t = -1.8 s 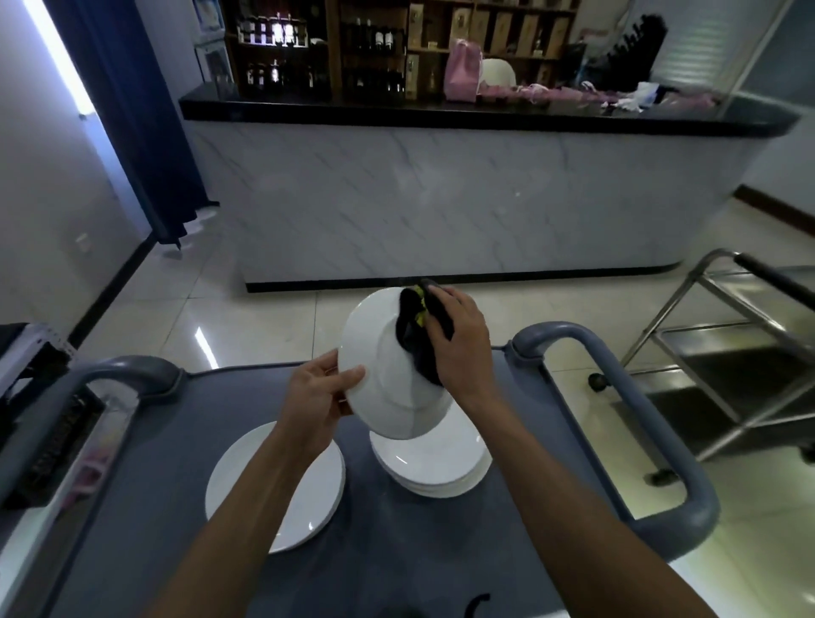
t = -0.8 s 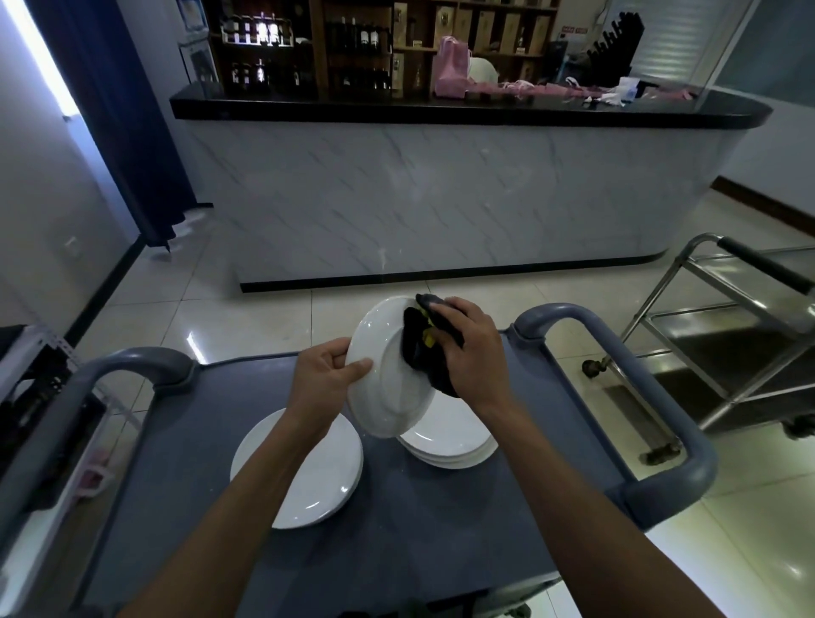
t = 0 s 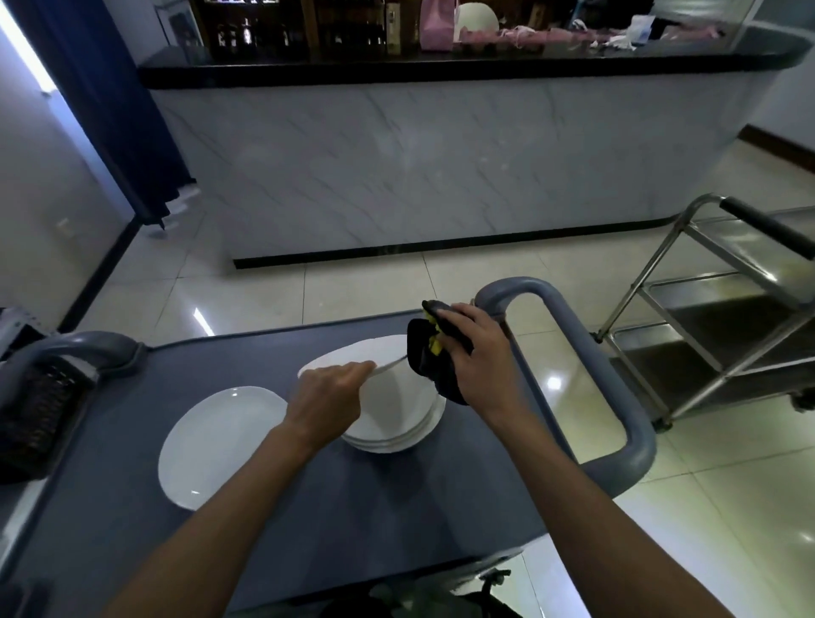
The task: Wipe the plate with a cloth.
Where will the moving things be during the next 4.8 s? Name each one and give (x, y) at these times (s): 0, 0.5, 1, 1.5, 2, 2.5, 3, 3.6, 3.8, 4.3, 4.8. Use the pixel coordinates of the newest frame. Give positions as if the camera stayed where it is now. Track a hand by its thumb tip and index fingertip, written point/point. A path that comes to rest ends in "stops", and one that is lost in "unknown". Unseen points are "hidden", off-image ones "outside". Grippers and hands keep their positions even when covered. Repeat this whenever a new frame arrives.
black and yellow cloth: (433, 350) (444, 376) (438, 397) (404, 397) (288, 408) (186, 442) (213, 442) (210, 433) (212, 435) (189, 421) (213, 324)
round white plate: (360, 361) (374, 381) (377, 389) (379, 396) stops
round white plate: (223, 446) (223, 446) (223, 446) (223, 446) (223, 446) (223, 446) (234, 447) (230, 443) (227, 444) (220, 438) (216, 371)
left hand: (342, 389)/(366, 372) (377, 434)/(395, 418) (381, 445)/(399, 427) (376, 433)/(374, 435) (225, 454)/(223, 444) (172, 467)/(161, 468) (177, 474)/(169, 470) (172, 470)/(170, 463) (174, 469)/(177, 454) (167, 472)/(185, 445) (177, 410)/(182, 382)
right hand: (445, 336)/(440, 312) (453, 362)/(446, 339) (447, 385)/(438, 365) (410, 385)/(401, 365) (294, 397)/(284, 376) (194, 429)/(179, 413) (220, 465)/(212, 435) (196, 467)/(219, 426) (209, 463)/(220, 428) (202, 440)/(188, 415) (229, 335)/(215, 311)

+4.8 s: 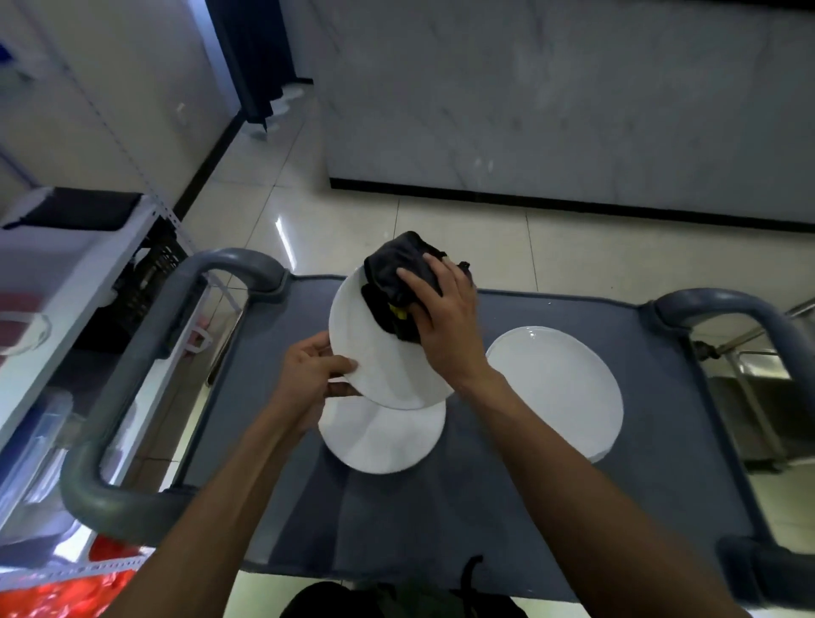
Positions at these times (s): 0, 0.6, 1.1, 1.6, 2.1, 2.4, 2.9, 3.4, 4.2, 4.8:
black and yellow cloth: (401, 283) (529, 267) (587, 297) (660, 259) (651, 287) (648, 333) (661, 283) (675, 258) (621, 322) (661, 282)
round white plate: (396, 335) (481, 251) (564, 256) (614, 301) (642, 307) (633, 304) (664, 329) (647, 326) (612, 275) (601, 301)
left hand: (355, 369)/(361, 340) (448, 301)/(443, 265) (519, 293)/(525, 265) (570, 332)/(581, 303) (593, 338)/(601, 305) (580, 334)/(597, 299) (610, 359)/(623, 326) (594, 364)/(602, 325) (567, 326)/(559, 287) (554, 340)/(550, 295)
right hand: (416, 299)/(406, 268) (540, 302)/(540, 262) (597, 334)/(596, 295) (676, 287)/(677, 250) (661, 319)/(660, 278) (658, 365)/(654, 328) (671, 315)/(668, 274) (689, 276)/(692, 232) (623, 360)/(626, 316) (667, 316)/(675, 275)

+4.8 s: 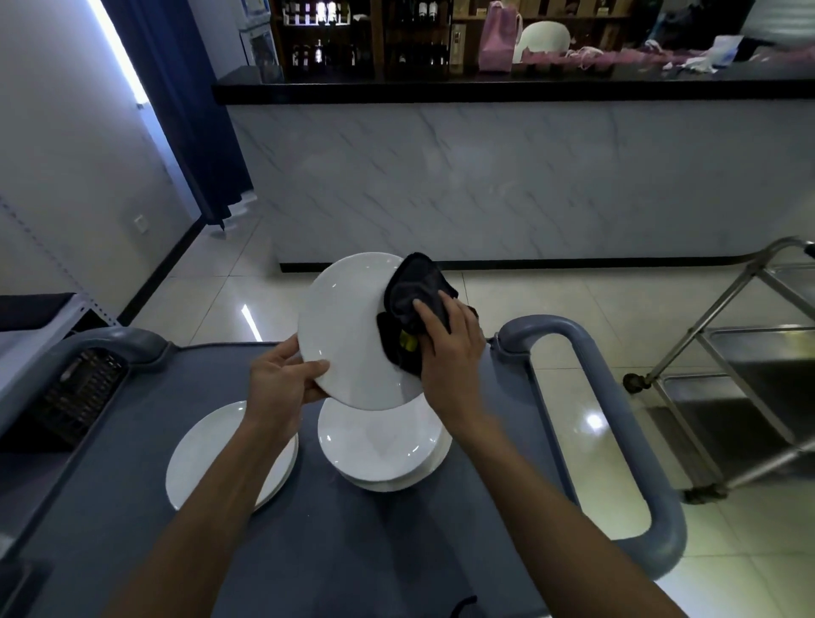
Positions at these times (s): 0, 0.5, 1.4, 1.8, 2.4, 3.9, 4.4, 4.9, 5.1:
black and yellow cloth: (414, 310) (400, 313) (417, 326) (422, 324) (414, 354) (373, 341) (375, 325) (397, 343) (389, 351)
round white plate: (369, 330) (385, 366) (388, 366) (386, 357) (369, 372) (385, 381) (372, 373) (344, 352) (348, 340)
left hand: (327, 366)/(320, 329) (333, 382)/(338, 344) (323, 358)/(346, 363) (328, 350)/(350, 386) (342, 374)/(362, 390) (364, 379)/(366, 358) (340, 381)/(344, 352) (307, 371)/(314, 348) (316, 359)/(318, 334)
right hand: (428, 337)/(421, 303) (415, 324)/(412, 280) (438, 339)/(430, 297) (437, 334)/(435, 299) (427, 358)/(425, 337) (381, 339)/(378, 303) (382, 317)/(382, 284) (404, 333)/(404, 306) (400, 349)/(397, 319)

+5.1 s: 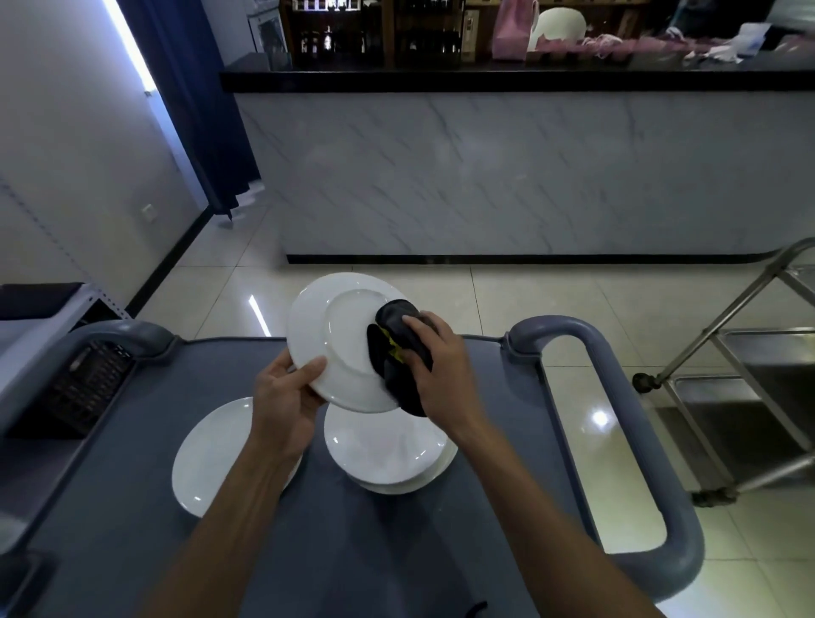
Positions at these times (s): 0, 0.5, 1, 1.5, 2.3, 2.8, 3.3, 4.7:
black and yellow cloth: (397, 353) (370, 373) (432, 334) (410, 313) (405, 320) (396, 360) (400, 378) (465, 388)
round white plate: (355, 342) (367, 339) (370, 344) (379, 359) (381, 367) (368, 333) (355, 335) (376, 385)
left hand: (323, 361)/(325, 335) (330, 353)/(335, 332) (324, 364)/(336, 344) (337, 377)/(345, 351) (337, 387)/(349, 364) (333, 354)/(340, 333) (316, 357)/(319, 335) (354, 423)/(375, 415)
right hand: (409, 352)/(406, 320) (385, 382)/(376, 344) (445, 331)/(446, 300) (418, 306)/(418, 273) (416, 307)/(414, 277) (406, 369)/(405, 334) (417, 390)/(410, 356) (481, 386)/(479, 357)

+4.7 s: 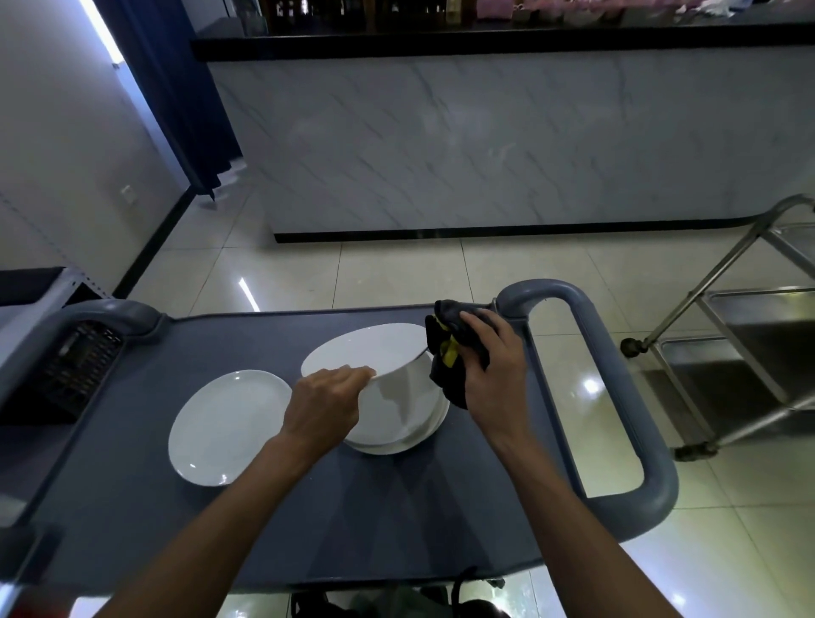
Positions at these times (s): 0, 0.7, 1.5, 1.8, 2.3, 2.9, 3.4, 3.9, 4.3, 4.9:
black and yellow cloth: (451, 349) (441, 362) (407, 370) (370, 367) (248, 385) (203, 428) (216, 423) (217, 423) (202, 437) (205, 400)
round white plate: (365, 352) (369, 374) (369, 383) stops
round white plate: (230, 427) (230, 427) (230, 427) (230, 427) (230, 427) (230, 427) (223, 423) (223, 424) (220, 424) (215, 386)
left hand: (344, 387)/(364, 380) (362, 426)/(376, 415) (367, 420)/(361, 423) (329, 412)/(329, 414) (197, 430)/(197, 420) (186, 452)/(186, 447) (184, 453)/(175, 446) (185, 442)/(186, 433) (181, 441)/(194, 433) (183, 426)/(193, 401)
right hand: (467, 345)/(464, 317) (453, 358)/(452, 331) (420, 370)/(413, 341) (383, 363)/(377, 335) (264, 382)/(249, 354) (219, 428)/(205, 407) (218, 449)/(216, 410) (223, 448)/(221, 411) (208, 466)/(207, 427) (223, 420)/(204, 390)

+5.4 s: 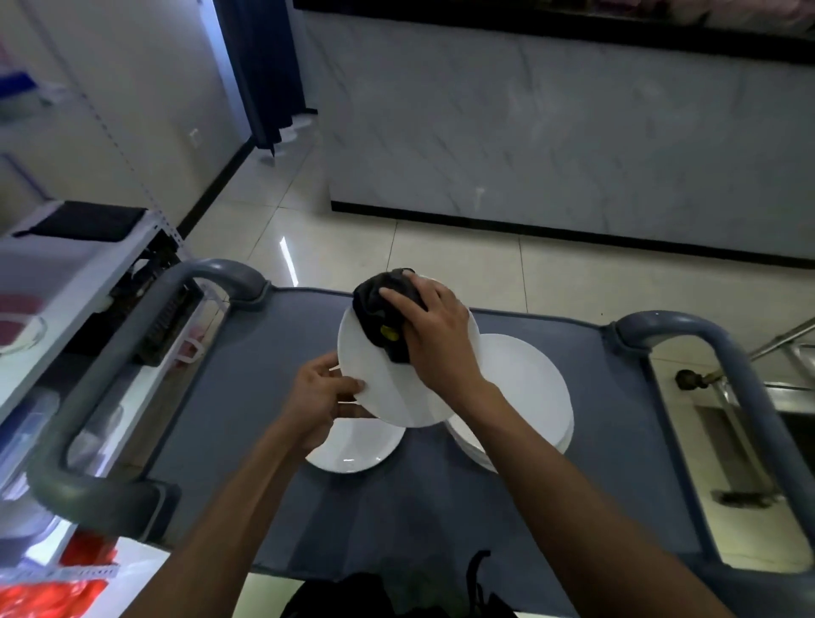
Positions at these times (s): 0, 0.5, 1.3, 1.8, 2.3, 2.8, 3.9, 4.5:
black and yellow cloth: (386, 312) (472, 308) (538, 368) (563, 324) (510, 362) (520, 347) (524, 390) (559, 361)
round white plate: (407, 352) (444, 330) (522, 338) (550, 382) (553, 388) (567, 400) (536, 339) (529, 359)
left hand: (363, 388)/(371, 363) (409, 378)/(411, 346) (473, 383)/(480, 348) (499, 414)/(509, 375) (496, 420)/(505, 377) (505, 430)/(518, 386) (488, 388)/(492, 354) (478, 401)/(485, 370)
right hand: (405, 318)/(389, 289) (494, 329)/(479, 295) (563, 392)/(547, 356) (590, 331)/(578, 294) (526, 384)/(511, 347) (536, 359)/(525, 319) (537, 419)/(526, 377) (581, 382)/(567, 345)

